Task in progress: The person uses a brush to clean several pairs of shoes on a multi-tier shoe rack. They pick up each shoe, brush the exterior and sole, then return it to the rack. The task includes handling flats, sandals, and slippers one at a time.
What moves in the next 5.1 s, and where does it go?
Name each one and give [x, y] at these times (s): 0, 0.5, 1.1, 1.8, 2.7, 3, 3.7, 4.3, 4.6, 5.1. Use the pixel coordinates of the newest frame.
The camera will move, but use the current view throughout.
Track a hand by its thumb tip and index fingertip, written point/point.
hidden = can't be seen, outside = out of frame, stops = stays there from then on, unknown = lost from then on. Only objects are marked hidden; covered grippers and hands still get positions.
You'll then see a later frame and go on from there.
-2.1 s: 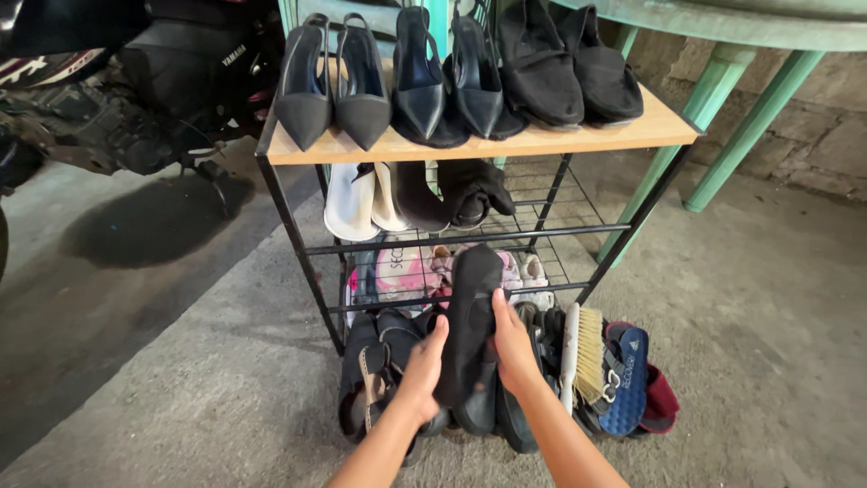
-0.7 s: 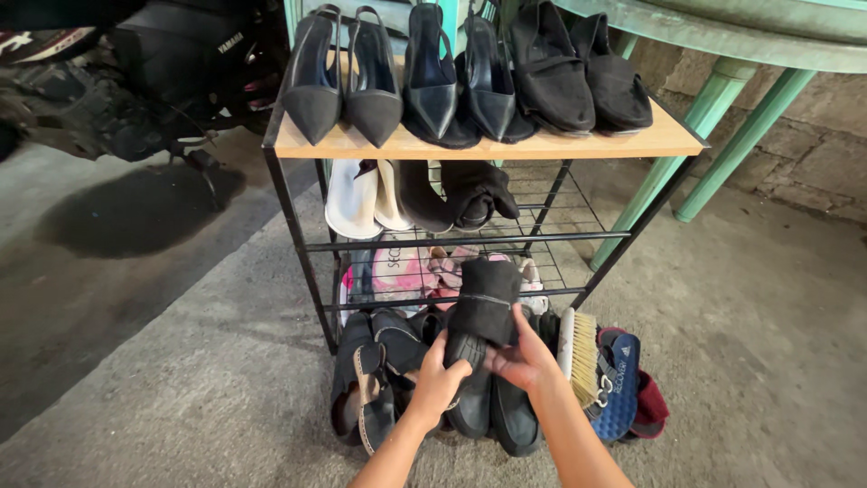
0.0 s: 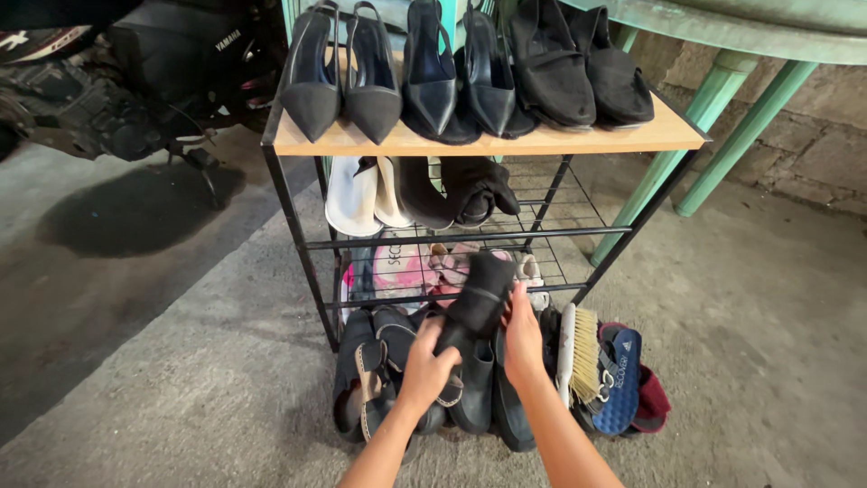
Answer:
black fabric slipper: [473, 309] [470, 350] [478, 326] [441, 287] [423, 198] [429, 186] [422, 193] stops
black espadrille with woven sole: [402, 344] [402, 344] [402, 344] [402, 344] [402, 344] [402, 344] [402, 344] [449, 323] [498, 326] [508, 320]
left hand: [455, 353]/[455, 325] [449, 373]/[477, 369] [470, 341]/[474, 320] [431, 291]/[438, 283] [413, 181]/[394, 172] [431, 185]/[408, 167] [413, 329]/[396, 311] [388, 362]/[398, 367] [426, 347]/[444, 362] [432, 346]/[453, 353]
right hand: [523, 293]/[507, 287] [509, 299]/[476, 304] [502, 290]/[504, 273] [473, 257]/[453, 264] [433, 234]/[440, 201] [477, 214]/[497, 186] [467, 337]/[469, 324] [483, 364]/[485, 365] [518, 356]/[516, 356] [573, 383]/[590, 383]

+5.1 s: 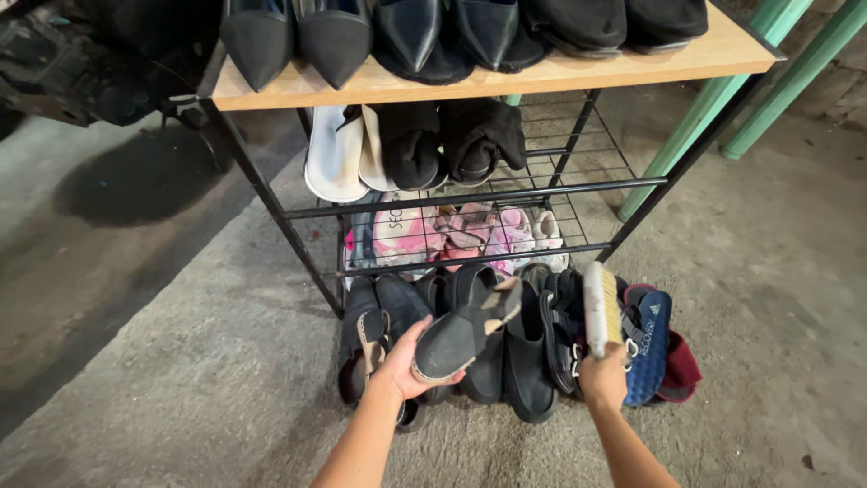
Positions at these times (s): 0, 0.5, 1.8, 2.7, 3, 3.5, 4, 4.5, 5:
black espadrille with woven sole: [463, 333] [455, 315] [433, 331] [445, 299] [436, 328] [435, 333] [427, 332] [383, 287] [330, 155]
white-handled shoe brush: [601, 314] [454, 368] [514, 323] [457, 345] [516, 315] [513, 313] [494, 303] [521, 264] [444, 281]
left hand: [427, 320]/[450, 328] [414, 308]/[434, 313] [415, 320]/[421, 317] [411, 314]/[432, 312] [408, 324]/[433, 326] [410, 319]/[430, 326] [408, 313]/[417, 318] [343, 275]/[365, 270] [297, 142]/[299, 142]
right hand: [588, 354]/[608, 353] [510, 414]/[523, 401] [554, 368]/[574, 367] [516, 386]/[528, 367] [555, 358]/[575, 357] [553, 361]/[576, 359] [540, 346]/[566, 352] [548, 326]/[544, 347] [480, 331]/[481, 340]

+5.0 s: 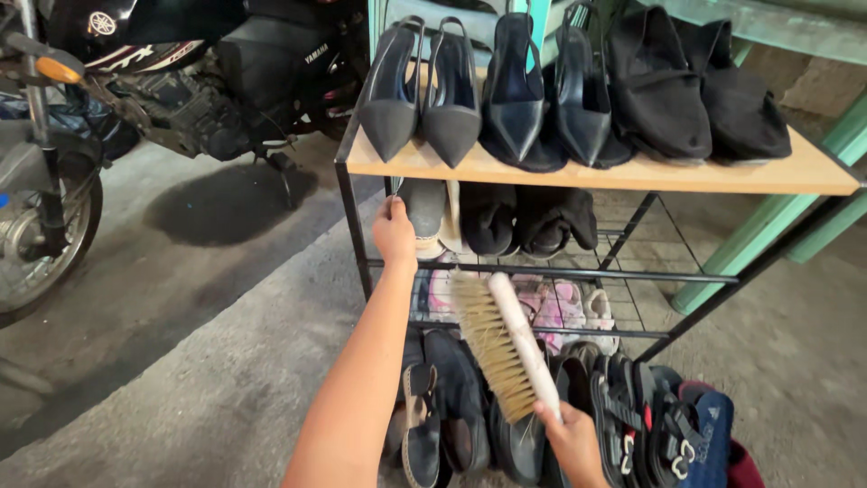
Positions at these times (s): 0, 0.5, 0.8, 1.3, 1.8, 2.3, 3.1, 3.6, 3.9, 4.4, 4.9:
black espadrille with woven sole: [421, 423] [421, 423] [421, 423] [425, 415] [441, 412] [482, 360] [484, 387] [478, 383] [485, 377] [477, 393] [492, 366]
white-handled shoe brush: [507, 346] [502, 348] [504, 365] [497, 395] [485, 408] [479, 419] [577, 396] [586, 365] [486, 443] [542, 406] [533, 403]
left hand: [396, 200]/[396, 199] [438, 219]/[395, 203] [428, 256]/[393, 237] [440, 438]/[401, 451] [440, 414]/[441, 411] [451, 352]/[476, 364] [470, 359]/[483, 349] [449, 359]/[486, 376] [456, 361]/[497, 374] [461, 362]/[486, 389] [466, 358]/[484, 364]
right hand: [540, 404]/[539, 413] [531, 403]/[536, 426] [526, 419]/[531, 425] [516, 456]/[536, 461] [507, 469]/[519, 470] [538, 464]/[555, 453] [613, 444]/[647, 451] [608, 422]/[627, 427] [553, 476]/[568, 442] [594, 451]/[616, 436] [585, 450]/[612, 433]

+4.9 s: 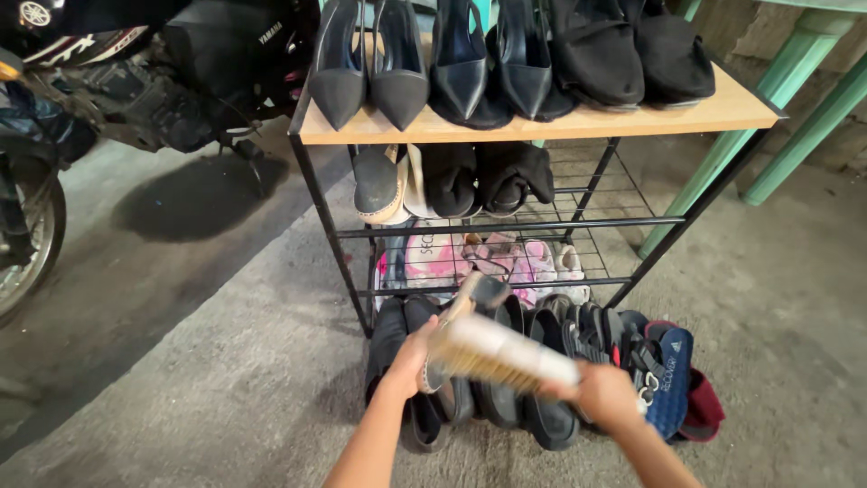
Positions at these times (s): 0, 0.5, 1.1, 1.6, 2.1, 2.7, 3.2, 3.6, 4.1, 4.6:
black espadrille with woven sole: [457, 323] [451, 323] [437, 311] [441, 338] [442, 336] [410, 190] [411, 174] stops
white-handled shoe brush: [501, 355] [483, 354] [493, 352] [532, 311] [518, 319] [508, 336] [491, 351] [488, 352] [494, 341] [545, 318]
left hand: [434, 320]/[454, 325] [428, 331]/[434, 326] [426, 315]/[445, 317] [422, 336]/[437, 330] [422, 316]/[438, 309] [389, 162]/[388, 154] [428, 179]/[406, 154] [423, 176]/[406, 163] [426, 204]/[393, 178] [447, 345]/[433, 309]
right hand: [548, 391]/[574, 374] [541, 377]/[566, 368] [545, 381]/[564, 369] [561, 359]/[582, 362] [554, 357]/[565, 365] [533, 376]/[541, 384] [520, 386]/[529, 390] [514, 385]/[524, 395] [510, 379]/[526, 389] [558, 374]/[586, 375]

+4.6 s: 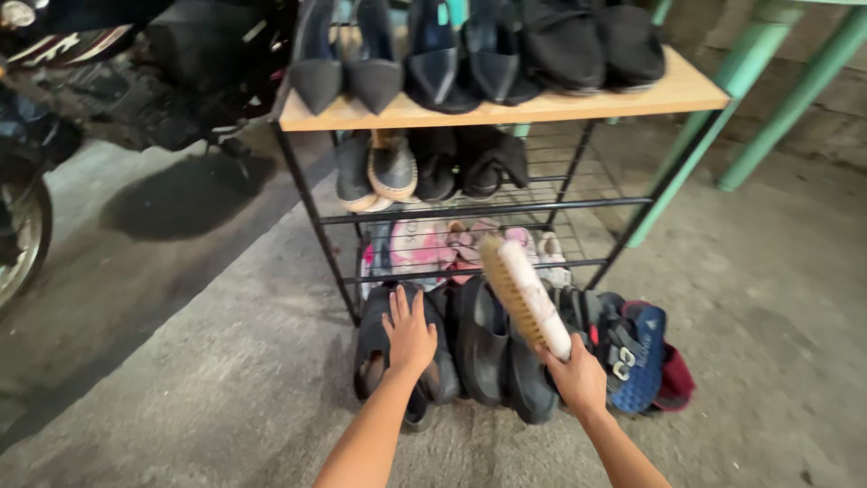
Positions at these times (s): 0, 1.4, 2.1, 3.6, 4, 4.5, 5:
white-handled shoe brush: [524, 297] [630, 314] [550, 331] [516, 315] [471, 324] [491, 314] [571, 305]
black sandal with silver buckle: [574, 320] [593, 323] [494, 308] [480, 320] [494, 285] [465, 287] [469, 303]
left hand: [433, 326]/[418, 292] [557, 331]/[567, 324] [452, 291]/[467, 296] [455, 296]/[471, 300] [442, 298]/[457, 296] [429, 290]/[455, 286] [430, 296]/[465, 300]
right hand: [537, 348]/[564, 349] [617, 363]/[615, 365] [566, 365]/[581, 361] [539, 357]/[558, 352] [513, 360]/[532, 351] [524, 355]/[543, 347] [577, 343]/[587, 343]

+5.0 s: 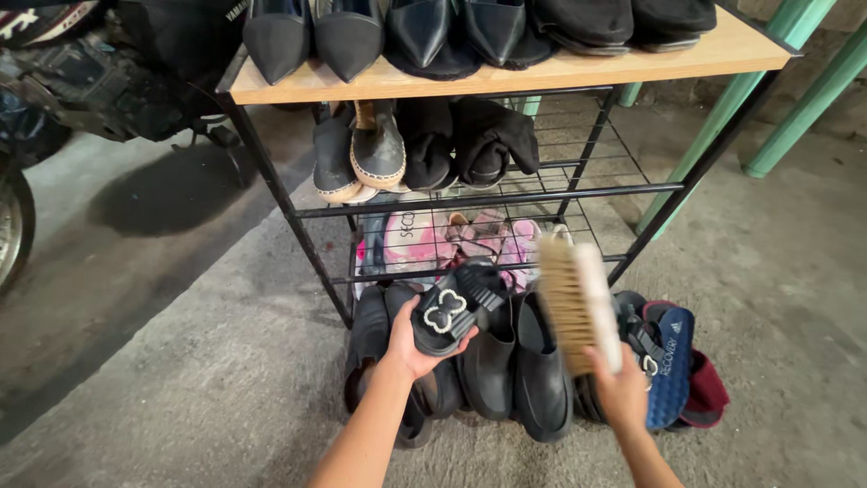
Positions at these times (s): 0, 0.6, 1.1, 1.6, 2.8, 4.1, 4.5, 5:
white-handled shoe brush: [578, 305] [517, 311] [582, 317] [508, 353] [527, 309] [595, 303] [594, 303] [618, 308]
black sandal with silver buckle: [455, 308] [460, 317] [469, 317] [463, 295] [469, 325] [549, 129] [546, 127] [534, 130]
left hand: [417, 296]/[457, 300] [436, 296]/[453, 300] [432, 304]/[459, 310] [423, 292]/[458, 293] [437, 295]/[457, 296] [561, 145]/[539, 123] [587, 177]/[574, 132] [575, 172]/[547, 135]
right hand: [585, 349]/[597, 349] [548, 359]/[571, 353] [594, 350]/[616, 354] [541, 386]/[564, 367] [551, 348]/[578, 342] [605, 343]/[607, 351] [604, 340]/[606, 349] [622, 345]/[621, 355]

